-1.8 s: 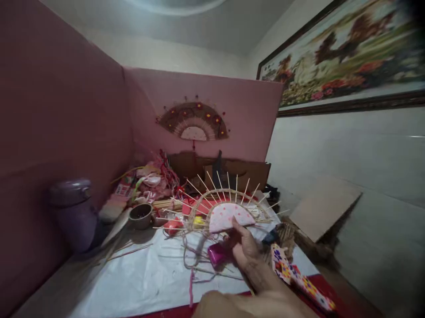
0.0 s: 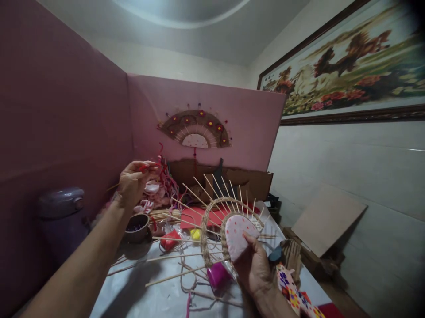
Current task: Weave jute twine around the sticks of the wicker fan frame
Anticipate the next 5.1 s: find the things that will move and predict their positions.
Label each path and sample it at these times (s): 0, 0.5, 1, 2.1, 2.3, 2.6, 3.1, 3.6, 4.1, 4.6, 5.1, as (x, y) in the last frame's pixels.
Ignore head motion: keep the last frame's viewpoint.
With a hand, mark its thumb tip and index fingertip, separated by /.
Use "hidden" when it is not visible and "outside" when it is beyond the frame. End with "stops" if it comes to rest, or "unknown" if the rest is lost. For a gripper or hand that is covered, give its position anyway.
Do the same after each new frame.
wicker fan frame with pink dotted center: (230, 228) (228, 229) (229, 228) (225, 237) (227, 240) (227, 240) (226, 239) (226, 237) (224, 247) (224, 249) (228, 246)
jute twine: (187, 276) (187, 276) (187, 276) (186, 271) (187, 274) (189, 273) (188, 273) (186, 271) (186, 272) (186, 273) (178, 272)
red ribbon: (155, 170) (158, 179) stops
left hand: (151, 172)/(148, 167) (157, 196)/(157, 198) (187, 217)/(192, 207) (196, 244)/(197, 241) (196, 243)/(196, 243) (198, 239)/(197, 240) (193, 238)/(194, 239) (182, 233)/(183, 232) (184, 237)/(184, 240) (182, 237)/(178, 243) (171, 234)/(166, 238)
right hand: (242, 234)/(239, 225) (239, 235)/(236, 227) (240, 235)/(239, 226) (231, 249)/(222, 250) (232, 250)/(224, 252) (232, 249)/(223, 252) (232, 247)/(223, 249) (232, 247)/(221, 249) (234, 259)/(224, 266) (233, 260)/(224, 264) (237, 255)/(227, 254)

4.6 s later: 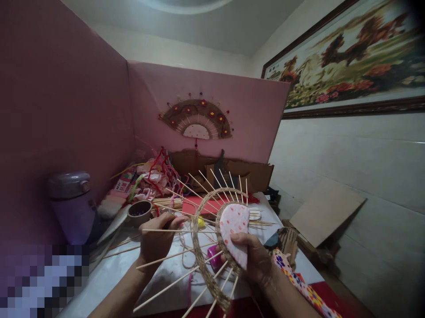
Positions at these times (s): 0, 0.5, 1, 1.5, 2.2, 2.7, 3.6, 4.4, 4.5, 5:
wicker fan frame with pink dotted center: (223, 230) (226, 227) (230, 228) (231, 232) (235, 224) stops
jute twine: (187, 249) (180, 247) (174, 248) (173, 253) (189, 236) (178, 262) stops
left hand: (183, 219)/(179, 224) (172, 215)/(168, 220) (173, 213)/(174, 213) (176, 214)/(174, 219) (217, 263)/(214, 266) (119, 247)/(124, 247) (111, 241)/(117, 244) (118, 235)/(125, 235) (121, 233)/(127, 235) (146, 236)/(146, 236)
right hand: (231, 239)/(223, 242) (235, 235)/(225, 234) (238, 234)/(231, 229) (240, 240)/(235, 240) (238, 231)/(233, 232) (240, 230)/(232, 228) (238, 231)/(234, 231) (239, 230)/(231, 230) stops

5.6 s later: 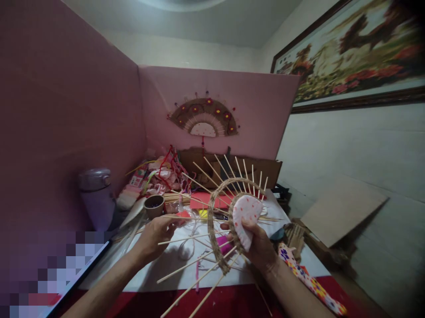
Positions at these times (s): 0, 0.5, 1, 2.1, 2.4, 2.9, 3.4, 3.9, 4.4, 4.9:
wicker fan frame with pink dotted center: (236, 216) (233, 219) (230, 221) (226, 228) (228, 228) (229, 226) (236, 225) (236, 229) (228, 232) (227, 231)
jute twine: (187, 237) (194, 237) (193, 236) (187, 234) (186, 235) (187, 232) (173, 239) (166, 242) (169, 251) (192, 228)
left hand: (175, 224)/(183, 221) (206, 204)/(208, 191) (205, 206)/(204, 207) (189, 204)/(184, 216) (190, 216)/(189, 214) (194, 210)/(196, 207) (183, 210)/(186, 204) (182, 208)/(183, 208) (195, 214)/(195, 216) (204, 218)/(202, 226)
right hand: (241, 222)/(230, 223) (241, 225)/(227, 228) (239, 231)/(223, 232) (242, 238)/(224, 240) (243, 234)/(227, 237) (244, 231)/(230, 231) (250, 224)/(236, 225) (254, 230)/(235, 234) (248, 240)/(225, 239) (243, 235)/(225, 238)

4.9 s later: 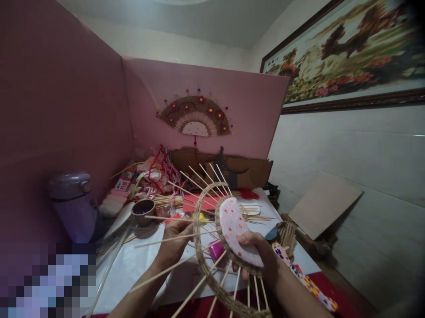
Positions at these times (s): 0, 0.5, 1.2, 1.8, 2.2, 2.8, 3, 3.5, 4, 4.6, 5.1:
wicker fan frame with pink dotted center: (222, 237) (223, 227) (224, 223) (223, 224) (228, 213) (223, 182) (225, 180) (225, 191) (185, 214) (177, 220) (183, 221)
jute twine: (186, 240) (187, 236) (187, 236) (184, 235) (194, 235) (197, 257) (197, 257) (221, 261) (240, 264) (241, 250) (223, 265)
left hand: (198, 224)/(197, 233) (197, 223)/(197, 224) (193, 225)/(195, 215) (191, 220)/(193, 215) (204, 233)/(207, 225) (202, 226)/(204, 214) (209, 213)/(214, 203) (206, 192)/(210, 190) (175, 197)/(180, 193) (168, 204)/(170, 204) (175, 207)/(173, 207)
right hand: (239, 240)/(221, 245) (236, 230)/(224, 238) (235, 226)/(224, 236) (235, 229)/(224, 239) (235, 212)/(223, 215) (228, 189)/(219, 183) (226, 193)/(215, 188) (199, 213)/(196, 207) (226, 220)/(223, 216) (244, 227)/(247, 233) (232, 261)/(224, 263)

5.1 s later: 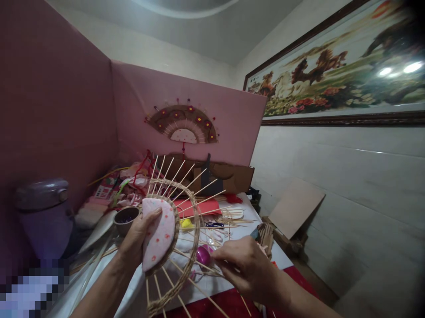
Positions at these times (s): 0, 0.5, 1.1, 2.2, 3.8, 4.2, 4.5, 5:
wicker fan frame with pink dotted center: (172, 228) (174, 227) (173, 229) (167, 220) (163, 215) (166, 214) (171, 207) (155, 198)
jute twine: (212, 263) (206, 266) (202, 269) (197, 273) hidden (188, 276) (199, 251) (199, 254)
left hand: (164, 214)/(162, 214) (163, 214)/(164, 211) (163, 214)/(167, 209) (156, 210)/(155, 206) (153, 210)/(151, 208) (157, 214)/(155, 210) (179, 226)/(180, 216) (176, 221)/(180, 214)
right hand: (220, 263)/(212, 265) (218, 273)/(205, 268) (214, 268)/(201, 261) (215, 291)/(202, 271) unknown

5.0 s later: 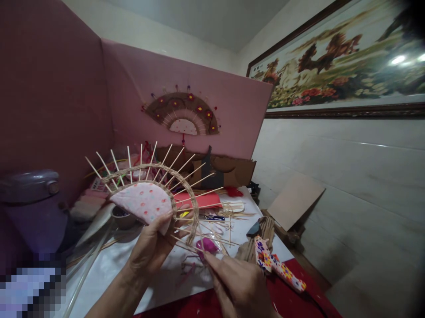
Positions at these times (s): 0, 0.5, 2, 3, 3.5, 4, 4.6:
jute twine: (201, 251) (208, 253) (183, 260) (203, 251) (205, 246) (208, 244) (217, 237)
left hand: (175, 215)/(180, 207) (171, 212)/(178, 205) (166, 207)/(172, 205) (173, 209)/(180, 208) (182, 217)/(192, 213) (183, 219)/(191, 216) (178, 217)/(182, 215)
right hand: (215, 272)/(203, 254) (234, 268)/(216, 258) (197, 292)/(179, 269) (207, 250)/(195, 238) (203, 252)/(194, 237) (208, 239)/(199, 230) (229, 235)/(230, 245)

